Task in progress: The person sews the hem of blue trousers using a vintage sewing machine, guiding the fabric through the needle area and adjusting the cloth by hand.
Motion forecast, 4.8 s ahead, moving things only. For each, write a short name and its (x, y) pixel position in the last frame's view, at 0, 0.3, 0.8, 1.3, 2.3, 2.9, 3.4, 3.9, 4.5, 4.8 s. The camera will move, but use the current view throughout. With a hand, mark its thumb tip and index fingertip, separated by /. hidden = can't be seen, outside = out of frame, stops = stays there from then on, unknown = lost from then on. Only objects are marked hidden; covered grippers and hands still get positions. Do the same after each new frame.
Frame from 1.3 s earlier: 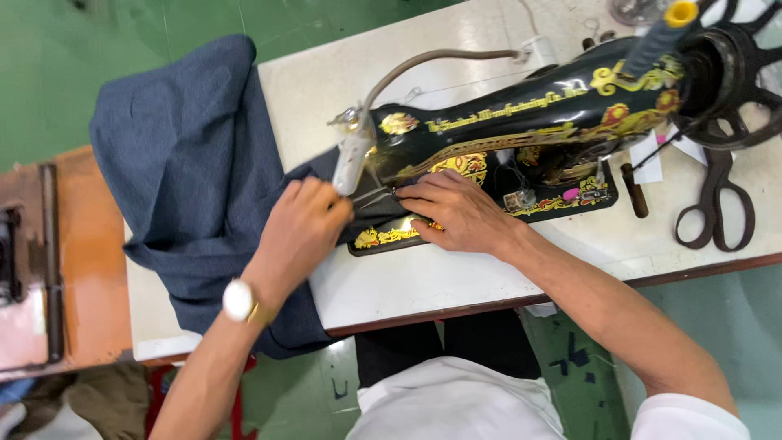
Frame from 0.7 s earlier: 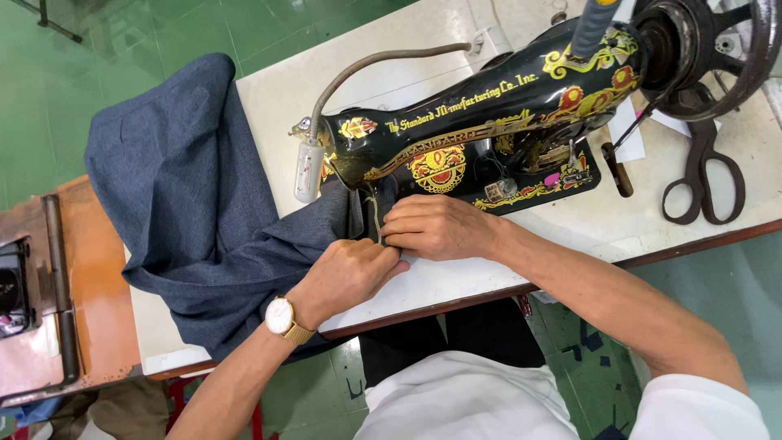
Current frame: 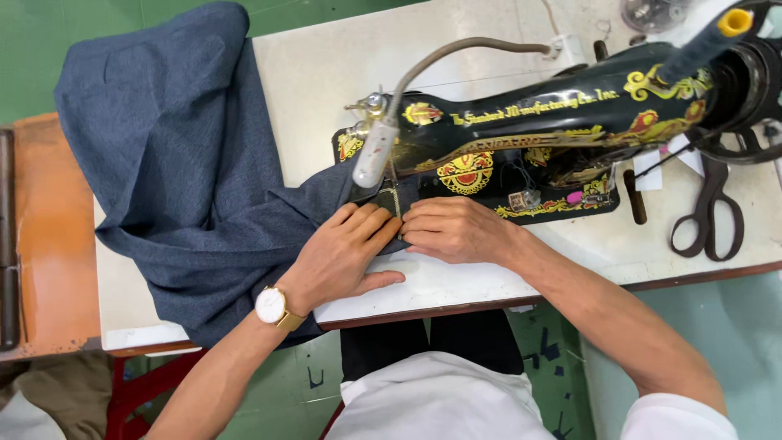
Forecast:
blue trousers: (195, 189) (190, 186) (200, 207) (203, 205) (207, 207) (205, 207) (204, 207) (199, 205) (183, 184) (183, 183)
left hand: (408, 274)/(400, 223) (408, 262)/(395, 220) (404, 259)/(389, 226) (405, 256)/(390, 226) (404, 256)/(392, 226) (404, 255)/(391, 226) (405, 256)/(390, 226) (404, 255)/(392, 223) (403, 251)/(393, 216) (402, 248)/(393, 214)

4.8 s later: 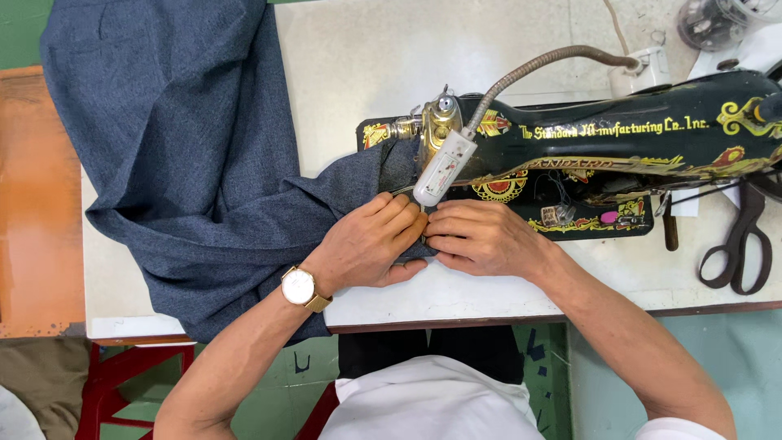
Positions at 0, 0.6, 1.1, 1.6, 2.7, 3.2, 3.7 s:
blue trousers: (198, 171) (196, 171) (198, 175) (197, 173) (197, 171) (199, 184) (219, 196)
left hand: (431, 260)/(423, 222) (428, 257)/(421, 220) (427, 252)/(420, 218) (426, 252)/(420, 214) (428, 248)/(421, 205) (393, 208)/(382, 186) (455, 294)/(427, 290)
right hand: (431, 249)/(434, 245) (431, 246)/(433, 242) (431, 245)/(434, 240) (431, 242)/(434, 238) (434, 230)/(434, 228) (434, 233)/(437, 228) (444, 249)/(436, 240)

